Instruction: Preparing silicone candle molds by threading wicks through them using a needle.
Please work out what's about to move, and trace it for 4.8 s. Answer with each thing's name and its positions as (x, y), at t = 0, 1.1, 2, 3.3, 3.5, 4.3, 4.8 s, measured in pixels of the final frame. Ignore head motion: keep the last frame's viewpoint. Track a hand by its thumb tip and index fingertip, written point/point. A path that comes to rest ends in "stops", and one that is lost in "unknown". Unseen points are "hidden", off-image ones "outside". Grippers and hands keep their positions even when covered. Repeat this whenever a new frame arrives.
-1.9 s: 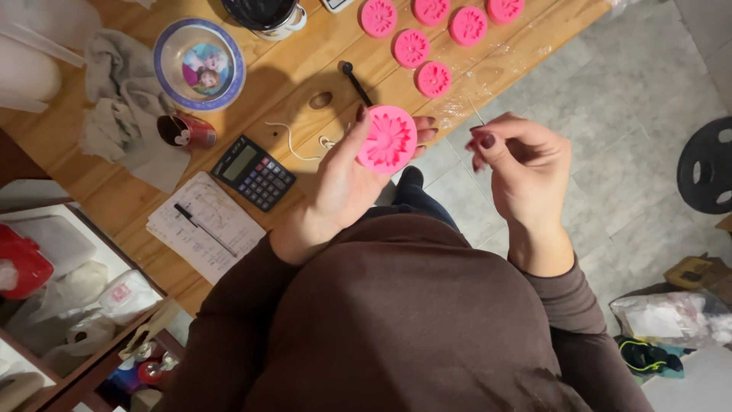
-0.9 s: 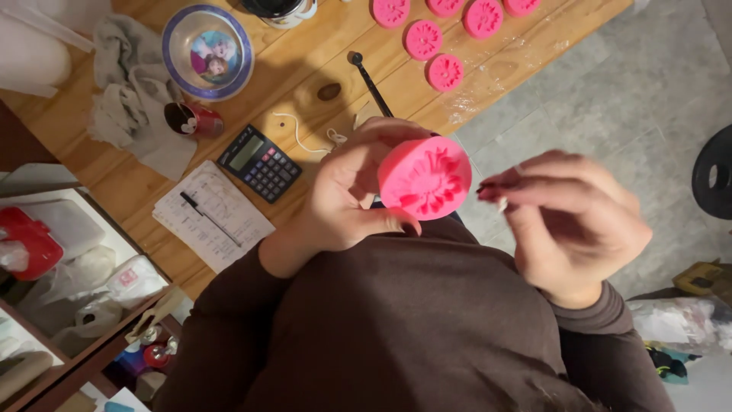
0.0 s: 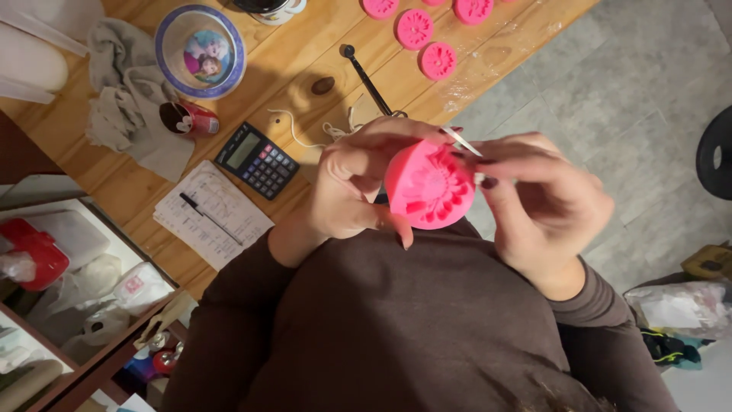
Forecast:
pink silicone flower mold: (431, 184) (443, 177) (444, 190) (449, 192) (448, 193) (366, 126) (341, 135)
thin metal needle: (462, 142) (494, 183) (463, 190) (471, 200) (470, 198) (467, 126) hidden
short white wick piece: (478, 179) (478, 197) hidden (455, 214) (453, 215) hidden hidden
left hand: (407, 245)/(429, 185) (433, 196)/(417, 189) (430, 200)/(440, 218) (464, 222)/(444, 209) (462, 221)/(440, 204) (379, 106)/(368, 100) (322, 111)/(351, 121)
right hand: (486, 164)/(485, 166) (485, 204)/(502, 201) (433, 225)/(467, 224) (517, 178)/(516, 184) (515, 174)/(512, 181) (528, 113)/(512, 116) (443, 118)/(431, 116)

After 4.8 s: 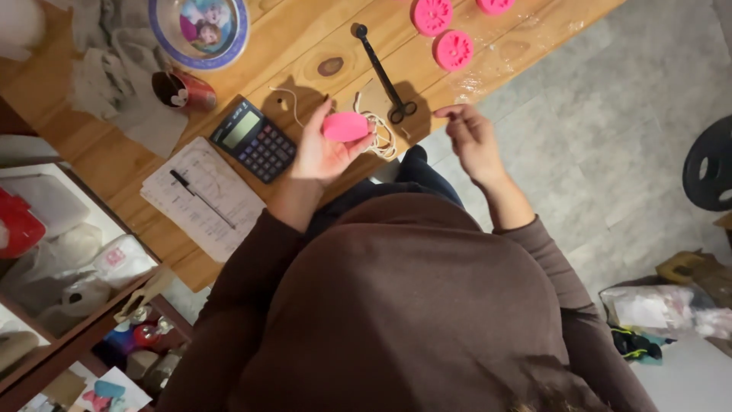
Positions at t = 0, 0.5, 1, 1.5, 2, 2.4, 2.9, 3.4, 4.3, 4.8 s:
pink silicone flower mold: (345, 127) (381, 127) (414, 126) (453, 153) (462, 179) (469, 164) (467, 164) (463, 166) (441, 121) (447, 122)
thin metal needle: hidden hidden hidden hidden hidden hidden hidden hidden (544, 201) (471, 145)
short white wick piece: hidden hidden hidden (509, 150) (517, 194) (522, 217) (527, 171) (500, 187) (443, 128) (449, 132)
left hand: (327, 100)/(357, 113) (366, 115)/(385, 112) (398, 133)/(406, 124) (436, 157)/(455, 135) (455, 203)/(464, 181) (456, 211)/(464, 176) (454, 189)/(464, 160) (461, 200)/(471, 170) (423, 137)/(429, 109) (433, 140)/(438, 117)
right hand: (452, 119)/(440, 116) (396, 147)/(403, 136) (477, 151)/(482, 138) (507, 155)/(506, 148) (503, 196)/(513, 190) (502, 215)/(520, 205) (525, 173)/(542, 168) (496, 189)/(501, 180) (602, 204)/(528, 185) (494, 148)/(485, 153)

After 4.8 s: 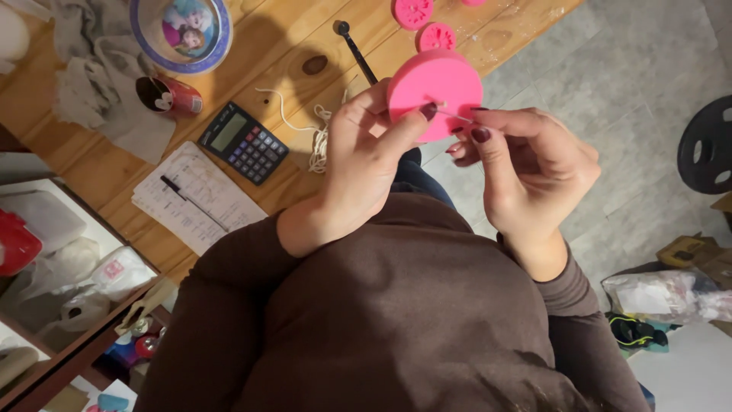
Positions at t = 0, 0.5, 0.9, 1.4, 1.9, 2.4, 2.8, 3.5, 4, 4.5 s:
pink silicone flower mold: (435, 96) (440, 108) (446, 116) (448, 118) (442, 127) (438, 132) (439, 136) (443, 137) (432, 142) (461, 239)
thin metal needle: (460, 117) (464, 119) (473, 130) (469, 125) (460, 142) (459, 146) (471, 150) (463, 143) (449, 157) hidden
short white wick piece: (438, 106) (450, 112) (460, 131) (455, 134) (448, 144) (442, 149) (443, 153) (447, 152) (436, 159) hidden
left hand: (422, 116)/(426, 92) (432, 126)/(436, 106) (434, 138)/(441, 112) (437, 146)/(440, 125) (435, 146)/(433, 121) (433, 146)/(432, 126) (434, 150)/(433, 130) (436, 161)/(438, 143) (430, 156)/(424, 141) (436, 234)/(441, 240)
right hand: (483, 118)/(475, 124) (487, 121)/(486, 127) (493, 129)/(493, 135) (494, 133)/(499, 140) (468, 158)/(481, 155) (484, 151)/(488, 150) (485, 145)/(487, 152) (479, 147)/(484, 147) (469, 162)/(475, 161) (583, 208)/(590, 192)

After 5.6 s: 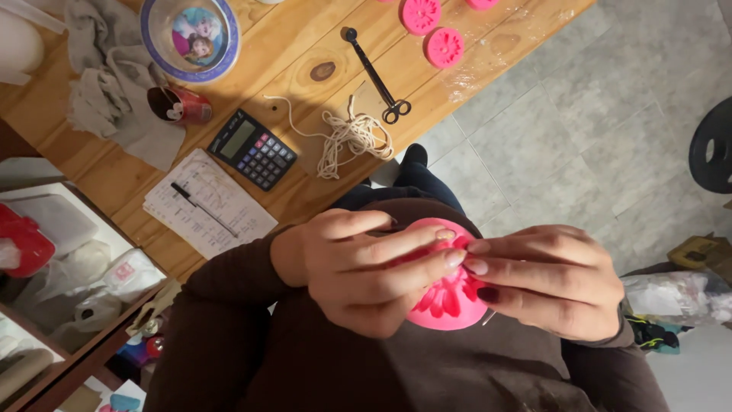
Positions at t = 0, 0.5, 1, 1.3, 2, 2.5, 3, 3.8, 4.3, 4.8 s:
pink silicone flower mold: (446, 278) (449, 284) (449, 285) (450, 286) (460, 290) (455, 275) (439, 308) (432, 313) (432, 265) (459, 161)
thin metal needle: (488, 318) hidden hidden hidden hidden hidden (504, 341) (485, 338) hidden hidden
short white wick piece: hidden hidden hidden hidden hidden hidden hidden (438, 296) (458, 220) (474, 160)
left hand: (409, 278)/(395, 288) (400, 274)/(405, 282) (399, 281)/(406, 288) (423, 281)/(416, 283) (433, 283)/(433, 283) (435, 280)/(436, 269) (416, 297)/(424, 285) (412, 305)/(425, 289) (410, 273)/(411, 254) (406, 151)/(437, 149)
right hand: (487, 304)/(491, 288) (472, 275)/(490, 264) (471, 277)/(486, 262) (471, 279)/(489, 262) (501, 265)/(505, 272) (472, 279)/(495, 267) (460, 293)/(461, 278) (447, 306)/(448, 288) (491, 264)/(489, 236) (495, 146)/(483, 156)

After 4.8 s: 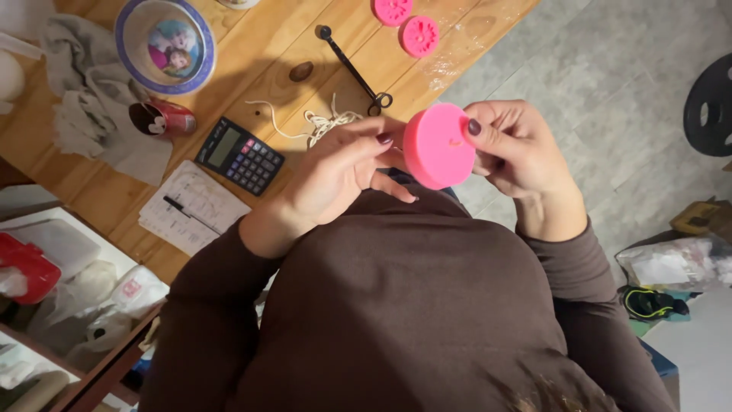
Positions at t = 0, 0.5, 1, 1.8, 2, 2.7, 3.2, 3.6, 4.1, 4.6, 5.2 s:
pink silicone flower mold: (439, 145) (431, 114) (471, 102) (472, 106) (466, 104) (454, 83) (443, 97) (460, 58) outside outside outside
short white wick piece: (454, 143) (450, 109) (465, 111) hidden hidden hidden hidden hidden hidden hidden hidden
left hand: (381, 140)/(411, 134) (421, 133)/(420, 116) (446, 128)/(450, 100) (459, 116)/(455, 107) (470, 110)/(446, 77) (451, 70)/(458, 62) (439, 77)/(442, 73) (455, 39)/(457, 35) outside outside outside
right hand: (472, 126)/(463, 138) (462, 104)/(462, 129) (464, 110)/(451, 128) (465, 120)/(463, 132) (469, 118)/(465, 135) (467, 102)/(476, 84) (444, 112)/(459, 102) (480, 61)/(496, 41) outside outside outside

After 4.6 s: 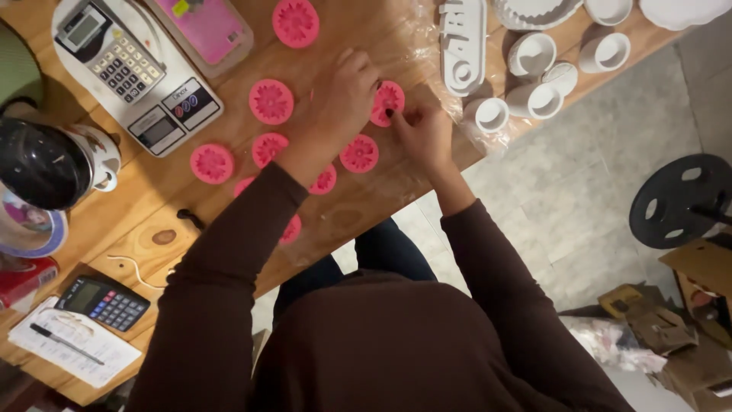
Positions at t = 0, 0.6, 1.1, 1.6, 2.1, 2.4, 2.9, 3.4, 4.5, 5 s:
pink silicone flower mold: (295, 22) (295, 22) (295, 22) (295, 22) (295, 22) (295, 22) (295, 22) (295, 22) hidden (223, 147)
left hand: (375, 83)/(374, 82) (368, 114)/(370, 102) (368, 120)/(369, 110) (370, 121)/(371, 111) (372, 123)/(376, 119) (376, 125)/(377, 119) (382, 109)/(377, 100) (386, 107)/(389, 76) unknown
right hand: (395, 113)/(402, 116) (379, 127)/(386, 109) (382, 133)/(381, 109) (382, 132)/(377, 114) (379, 135)/(378, 111) (396, 138)/(384, 119) (406, 137)/(397, 119) (404, 135)/(395, 117) (414, 199)/(404, 200) (420, 209)/(404, 202)

